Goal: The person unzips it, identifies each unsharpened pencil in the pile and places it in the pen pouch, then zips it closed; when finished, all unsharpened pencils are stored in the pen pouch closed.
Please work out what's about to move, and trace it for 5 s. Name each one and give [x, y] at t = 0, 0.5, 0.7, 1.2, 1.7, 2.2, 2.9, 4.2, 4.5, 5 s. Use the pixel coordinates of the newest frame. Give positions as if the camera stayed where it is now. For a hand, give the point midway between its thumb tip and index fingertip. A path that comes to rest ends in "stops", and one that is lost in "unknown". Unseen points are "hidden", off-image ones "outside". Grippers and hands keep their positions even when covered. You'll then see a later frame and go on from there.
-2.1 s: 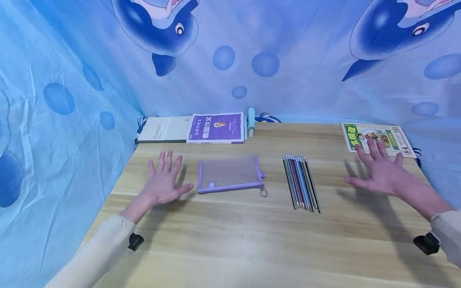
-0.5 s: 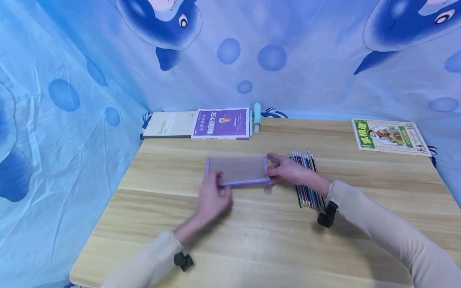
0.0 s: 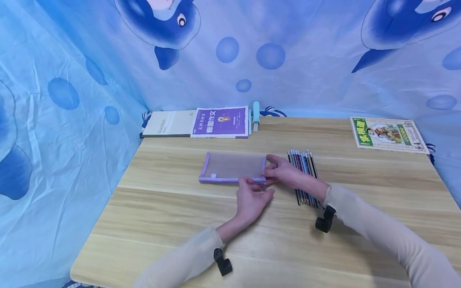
purple mesh zipper pouch: [233, 169] [234, 170] [233, 171] [234, 169] [243, 169] [243, 171] [239, 172] [235, 180] [234, 180] [235, 176]
dark unsharpened pencil: [295, 184] [295, 184] [295, 184] [295, 184] [295, 184] [295, 184] [295, 184] [287, 180] [275, 172] [252, 168]
left hand: [260, 187] [256, 186] [257, 185] [256, 185] [226, 183] [204, 188] [234, 184] [236, 177] [235, 174] [237, 170]
right hand: [262, 165] [263, 166] [263, 167] [262, 168] [271, 167] [271, 168] [265, 167] [282, 172] [274, 163] [250, 165]

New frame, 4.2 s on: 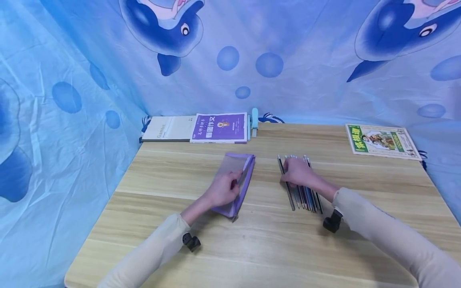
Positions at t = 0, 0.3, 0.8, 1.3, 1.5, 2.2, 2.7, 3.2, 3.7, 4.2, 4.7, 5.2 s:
dark unsharpened pencil: [286, 183] [274, 175] [251, 171] [246, 170] [246, 176] hidden hidden hidden hidden hidden hidden hidden
left hand: [235, 180] [235, 178] [237, 174] [239, 172] [238, 171] [237, 172] [239, 174] stops
right hand: [281, 176] [273, 167] [249, 169] [245, 172] [248, 170] [297, 176] [299, 180] [299, 180] [297, 179] [296, 175] [294, 175] [290, 174]

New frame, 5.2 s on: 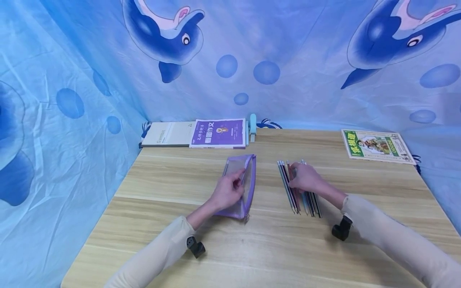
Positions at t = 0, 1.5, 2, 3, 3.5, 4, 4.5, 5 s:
brown unsharpened pencil: [295, 186] [261, 173] [246, 174] hidden hidden hidden hidden hidden
right hand: [288, 178] [259, 162] [246, 169] [283, 168] [301, 179] [299, 179] [296, 179] [293, 179]

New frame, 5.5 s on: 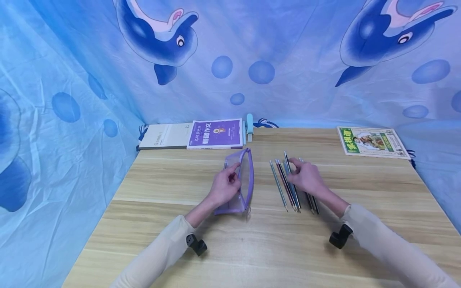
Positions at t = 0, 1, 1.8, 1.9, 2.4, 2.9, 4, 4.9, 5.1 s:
dark unsharpened pencil: [292, 180] [249, 171] [243, 176] hidden hidden hidden hidden hidden hidden
pale yellow unsharpened pencil: hidden [306, 186] [306, 186] [306, 186] [306, 186] [306, 186] [306, 185] [299, 178] [291, 170]
right hand: [287, 168] [251, 161] [243, 170] [243, 171] [278, 166] [303, 177] [301, 177] [294, 164] [289, 159]

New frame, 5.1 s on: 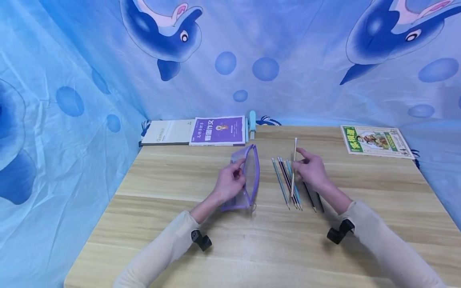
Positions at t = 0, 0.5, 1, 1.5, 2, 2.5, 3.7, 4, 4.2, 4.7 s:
pale yellow unsharpened pencil: [294, 168] [272, 164] [260, 164] [255, 170] [253, 173] hidden hidden hidden hidden hidden
black unsharpened pencil: [315, 185] [315, 185] [315, 185] [315, 185] [315, 185] [315, 185] [316, 186] [316, 186] [316, 186] [305, 176]
right hand: [292, 157] [273, 152] [261, 154] [254, 163] [251, 167] [272, 162] [308, 176] [309, 176] [309, 175] [301, 164]

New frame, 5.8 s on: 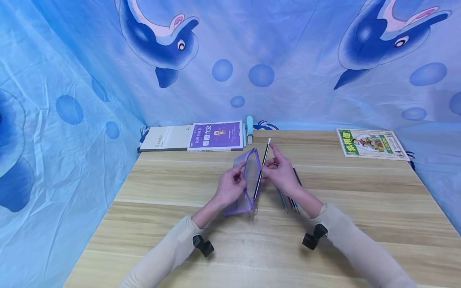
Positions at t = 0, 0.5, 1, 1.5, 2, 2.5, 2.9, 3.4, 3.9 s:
purple mesh zipper pouch: [243, 182] [244, 182] [245, 185] [246, 185] [242, 184] [234, 179] [233, 176] [237, 173] [238, 172]
black unsharpened pencil: [261, 170] [254, 173] [254, 175] hidden hidden hidden hidden hidden hidden
left hand: [241, 172] [241, 172] [243, 174] [244, 174] [235, 177] [209, 174] [203, 187] [205, 189] [205, 184]
right hand: [263, 155] [253, 164] [252, 172] [250, 174] [261, 166] [256, 163] [252, 162] [192, 188] [196, 181]

